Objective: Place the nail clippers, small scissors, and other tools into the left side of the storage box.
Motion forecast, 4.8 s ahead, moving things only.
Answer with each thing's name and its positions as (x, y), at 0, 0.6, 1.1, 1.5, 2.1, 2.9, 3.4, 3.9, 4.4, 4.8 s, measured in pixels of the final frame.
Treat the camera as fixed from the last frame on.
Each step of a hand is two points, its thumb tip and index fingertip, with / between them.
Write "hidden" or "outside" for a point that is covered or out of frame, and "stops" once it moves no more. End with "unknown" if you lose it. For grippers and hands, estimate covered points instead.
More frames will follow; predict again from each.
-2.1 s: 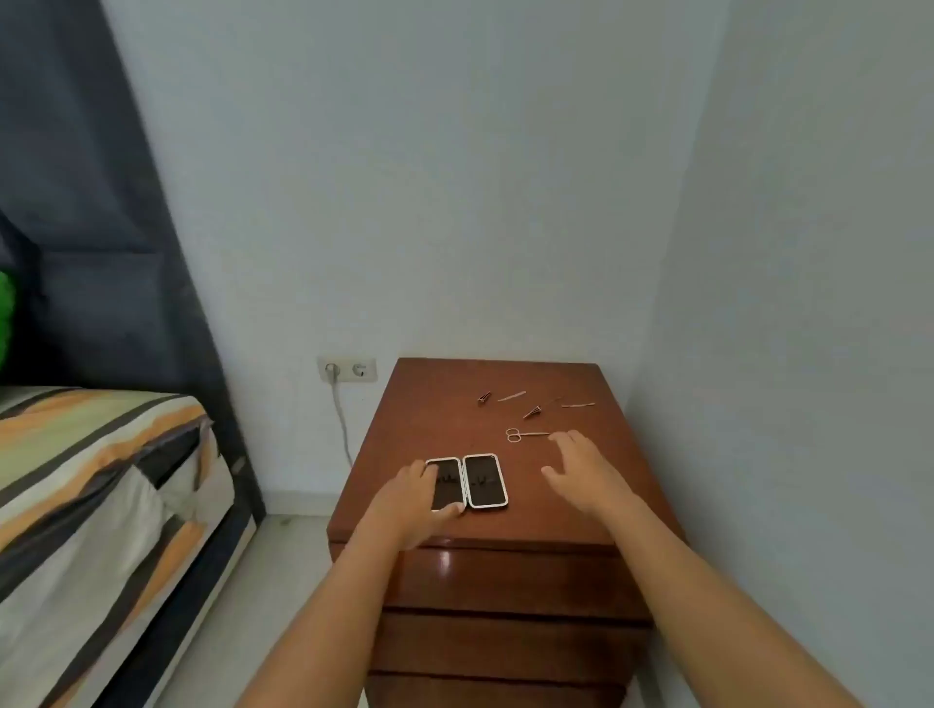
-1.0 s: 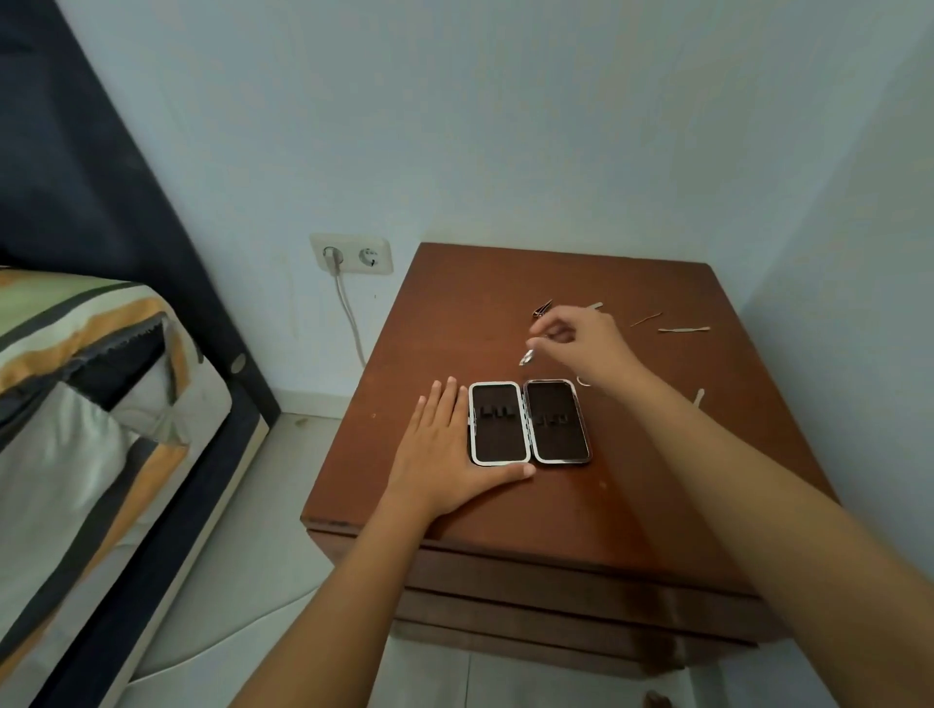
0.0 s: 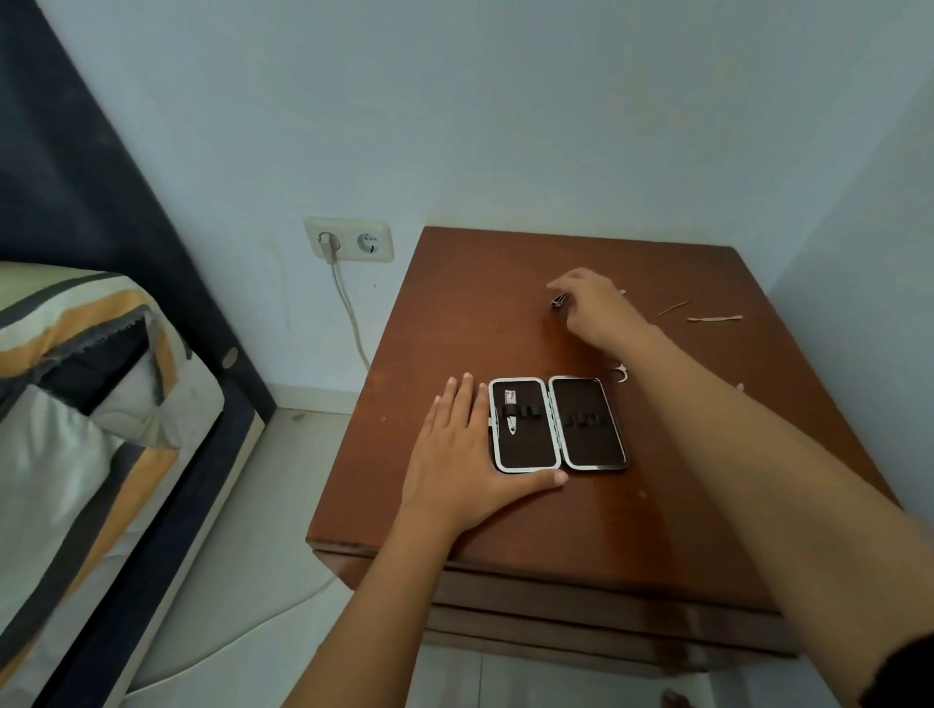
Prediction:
checkered manicure case: (556, 423) (556, 423) (556, 423) (556, 423) (556, 423) (555, 423) (568, 448) (578, 459) stops
slanted silver nail clipper: (560, 301) (534, 350) (550, 434) stops
small scissors: (622, 372) (622, 372) (622, 372) (624, 372) (656, 385) (586, 420) (563, 483) (551, 493) (551, 483) (550, 474)
left hand: (564, 473)/(486, 367) (567, 473)/(489, 371) (560, 472)/(492, 370) (560, 472)/(492, 372) (559, 471)/(494, 372) (556, 470)/(500, 384) (543, 494)/(512, 424) (536, 507)/(518, 434) (544, 516)/(517, 434) (564, 518)/(510, 420)
right hand: (580, 310)/(549, 291) (530, 332)/(526, 322) (546, 386)/(536, 382) (618, 372)/(603, 369) (646, 388)/(664, 401) (605, 428)/(610, 453) (581, 484)/(595, 509) (556, 497)/(549, 476) (564, 502)/(552, 474) (673, 440)/(660, 417)

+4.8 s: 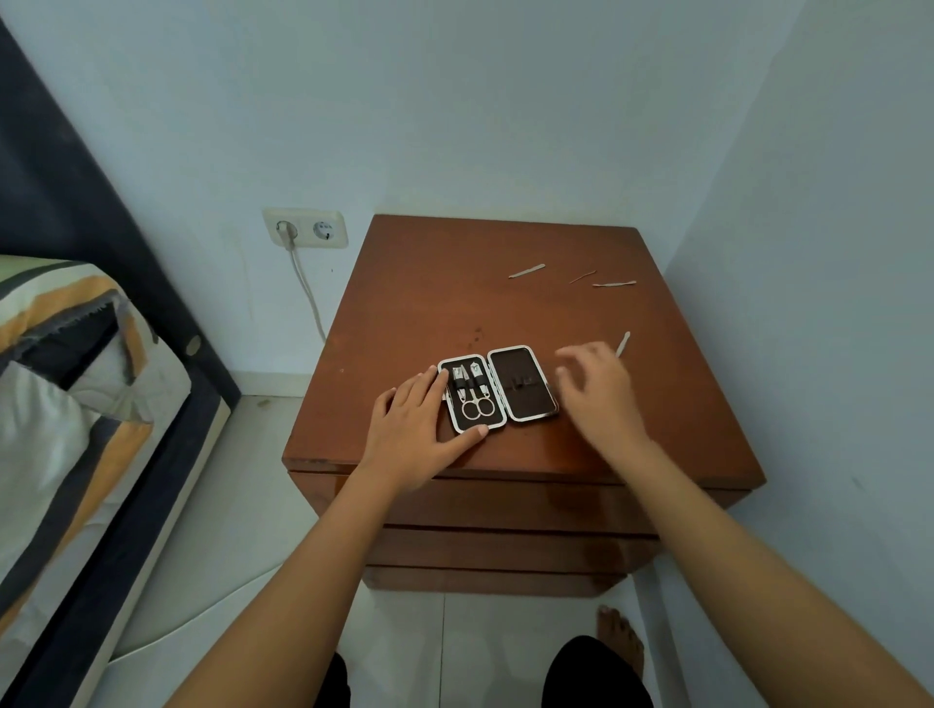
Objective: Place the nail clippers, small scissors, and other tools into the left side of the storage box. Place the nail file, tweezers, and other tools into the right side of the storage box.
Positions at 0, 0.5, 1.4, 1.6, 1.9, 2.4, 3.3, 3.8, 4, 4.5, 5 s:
metal tweezers: (622, 346) (611, 355) (516, 345) (518, 343) (513, 349) (514, 370) (521, 385) stops
flat metal nail file: (527, 270) (527, 270) (527, 270) (527, 270) (527, 270) (527, 270) (532, 268) (575, 323) (579, 351) (585, 378) (585, 376)
right hand: (565, 368)/(558, 354) (622, 355)/(611, 349) (506, 351)/(502, 309) (508, 354)/(505, 311) (503, 362)/(503, 322) (513, 375)/(504, 345) (503, 296)/(512, 271) (547, 342)/(545, 318) (565, 364)/(561, 342) (589, 369)/(589, 366) (593, 376)/(601, 379)

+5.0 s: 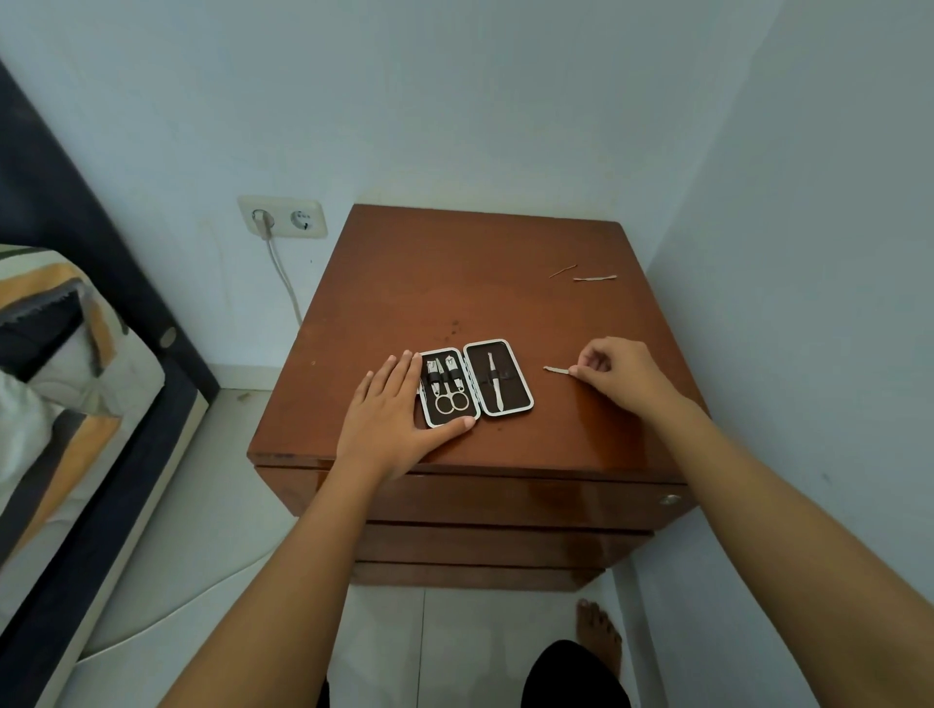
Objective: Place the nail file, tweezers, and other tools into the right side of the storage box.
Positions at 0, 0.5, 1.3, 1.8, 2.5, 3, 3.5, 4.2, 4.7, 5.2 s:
flat metal nail file: (562, 371) (563, 374) (493, 384) (483, 395) (484, 384) stops
metal cuticle pusher: (595, 277) (595, 277) (595, 277) (595, 277) (595, 277) (592, 279) (578, 331) (570, 371) stops
right hand: (570, 371)/(577, 374) (571, 384)/(576, 379) (502, 389)/(496, 388) (486, 403)/(485, 384) (529, 375)/(520, 368) (548, 298)/(569, 273) (549, 367)/(550, 338) (587, 384)/(588, 378) (589, 372)/(589, 383) (587, 371)/(589, 384)

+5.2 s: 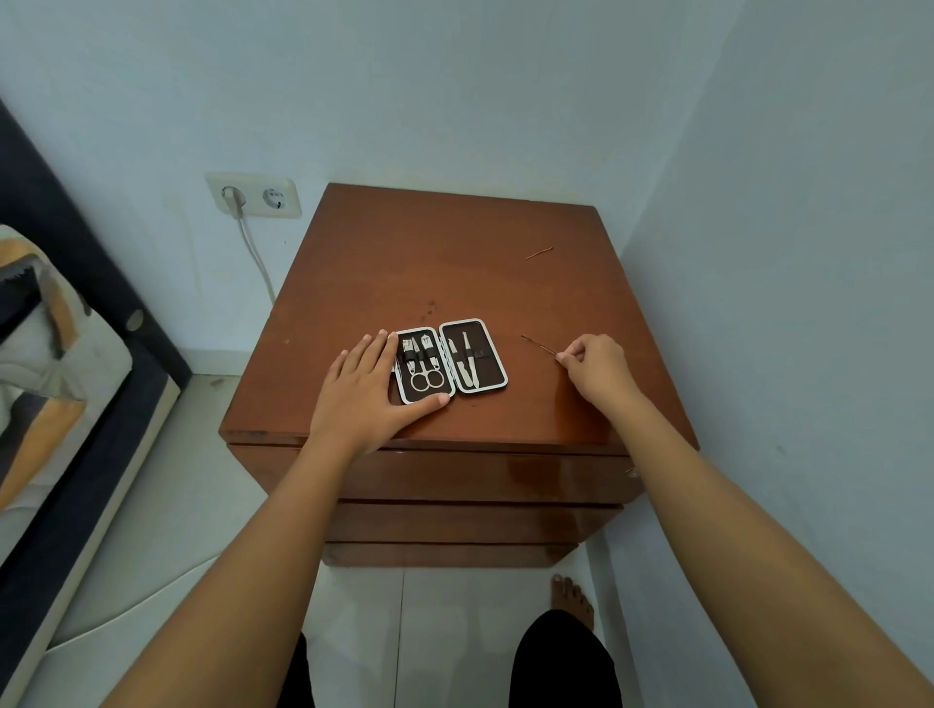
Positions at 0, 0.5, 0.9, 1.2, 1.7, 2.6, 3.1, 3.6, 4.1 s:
metal cuticle pusher: (541, 346) (497, 372) (494, 370) (492, 371) (486, 348) stops
thin metal ear pick: (540, 253) (540, 253) (540, 253) (540, 253) (540, 253) (537, 273) (542, 349) (547, 360) (521, 354)
right hand: (561, 350)/(563, 362) (514, 379)/(505, 378) (511, 375)/(503, 370) (495, 378)/(497, 363) (485, 370)/(492, 340) (510, 305)/(519, 279) (538, 388)/(526, 362) (538, 368)/(552, 372) (541, 358)/(543, 362)

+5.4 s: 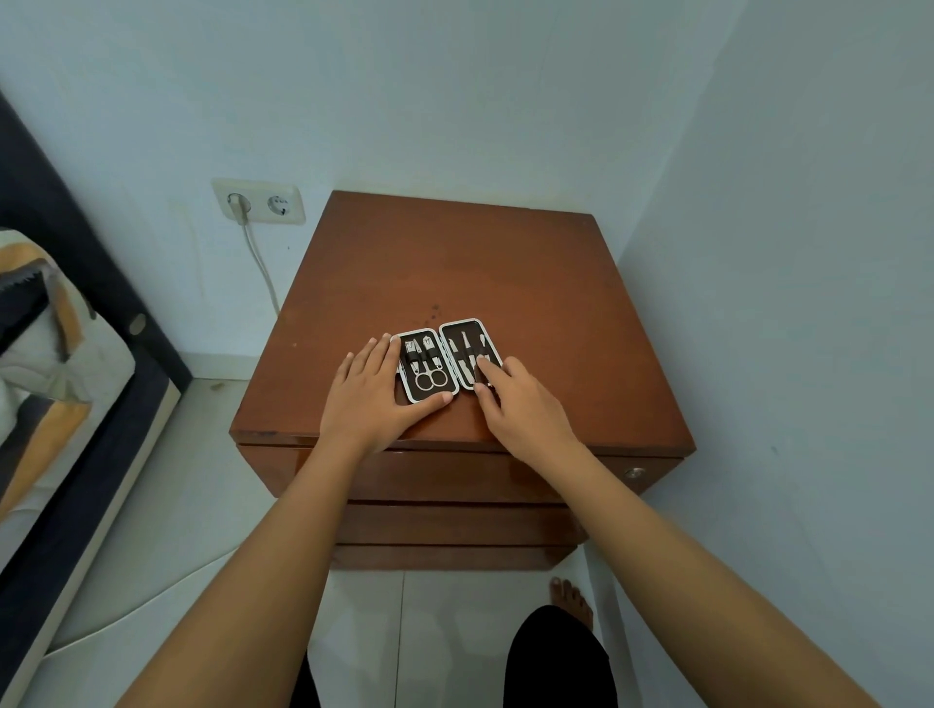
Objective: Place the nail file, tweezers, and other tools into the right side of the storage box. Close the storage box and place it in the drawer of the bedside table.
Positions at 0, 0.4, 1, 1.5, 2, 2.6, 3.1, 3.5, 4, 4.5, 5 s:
checkered manicure case: (451, 361) (451, 361) (451, 361) (451, 361) (489, 372) stops
wooden drawer with lock: (454, 476) (454, 476) (454, 476) (454, 476) (454, 476) (454, 476) (454, 476) (454, 476) (464, 543) outside outside
left hand: (448, 394)/(395, 331) (448, 394)/(395, 331) (449, 394)/(395, 329) (443, 395)/(398, 327) (471, 397)/(453, 361) (461, 378)/(436, 344) (324, 380)/(306, 351) (250, 433)/(254, 419) (223, 513)/(215, 500) outside/(121, 693) (260, 537)/(198, 496)
right hand: (481, 379)/(481, 354) (489, 386)/(485, 373) (496, 365)/(501, 339) (508, 357)/(505, 362) (530, 341)/(517, 338) (505, 387)/(508, 372) (651, 412)/(665, 395) (678, 453)/(678, 444) (702, 529)/(708, 514) outside/(783, 686) (691, 577)/(708, 512)

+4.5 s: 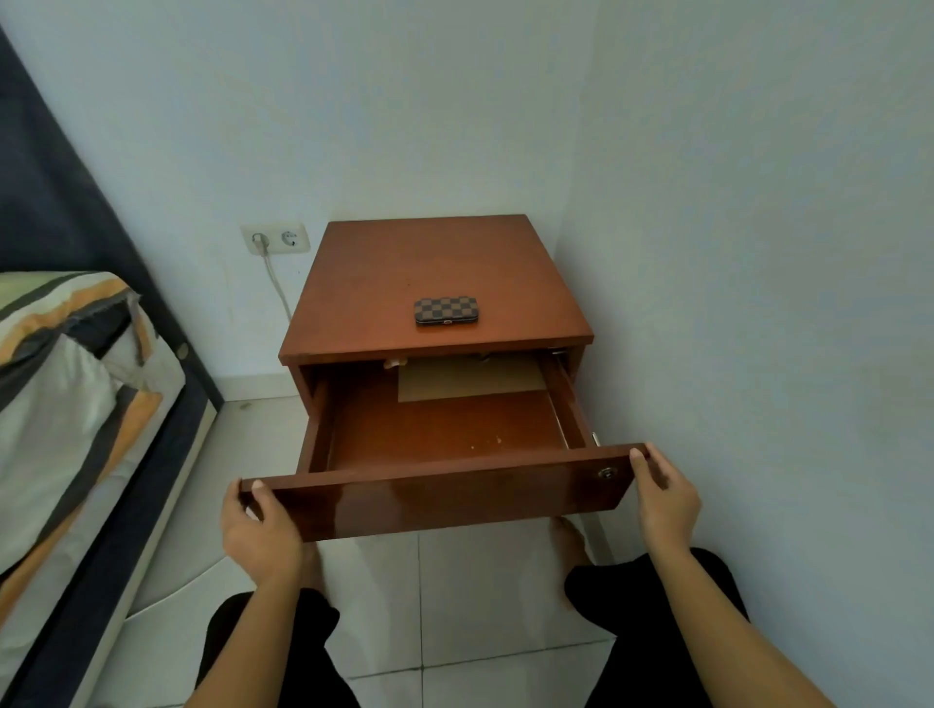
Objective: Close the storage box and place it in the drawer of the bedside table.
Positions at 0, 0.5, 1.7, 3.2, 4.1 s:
checkered manicure case: (445, 311) (445, 311) (436, 388) (458, 442) hidden
wooden drawer with lock: (445, 493) (461, 492) (461, 492) (453, 491) (445, 396)
left hand: (254, 482)/(235, 479) (307, 391)/(267, 375) (394, 337)/(371, 315) (408, 477)/(410, 456) (405, 385)/(394, 353)
right hand: (635, 453)/(647, 446) (574, 382)/(586, 350) (418, 402)/(421, 359) (490, 469)/(477, 458) (477, 376)/(474, 347)

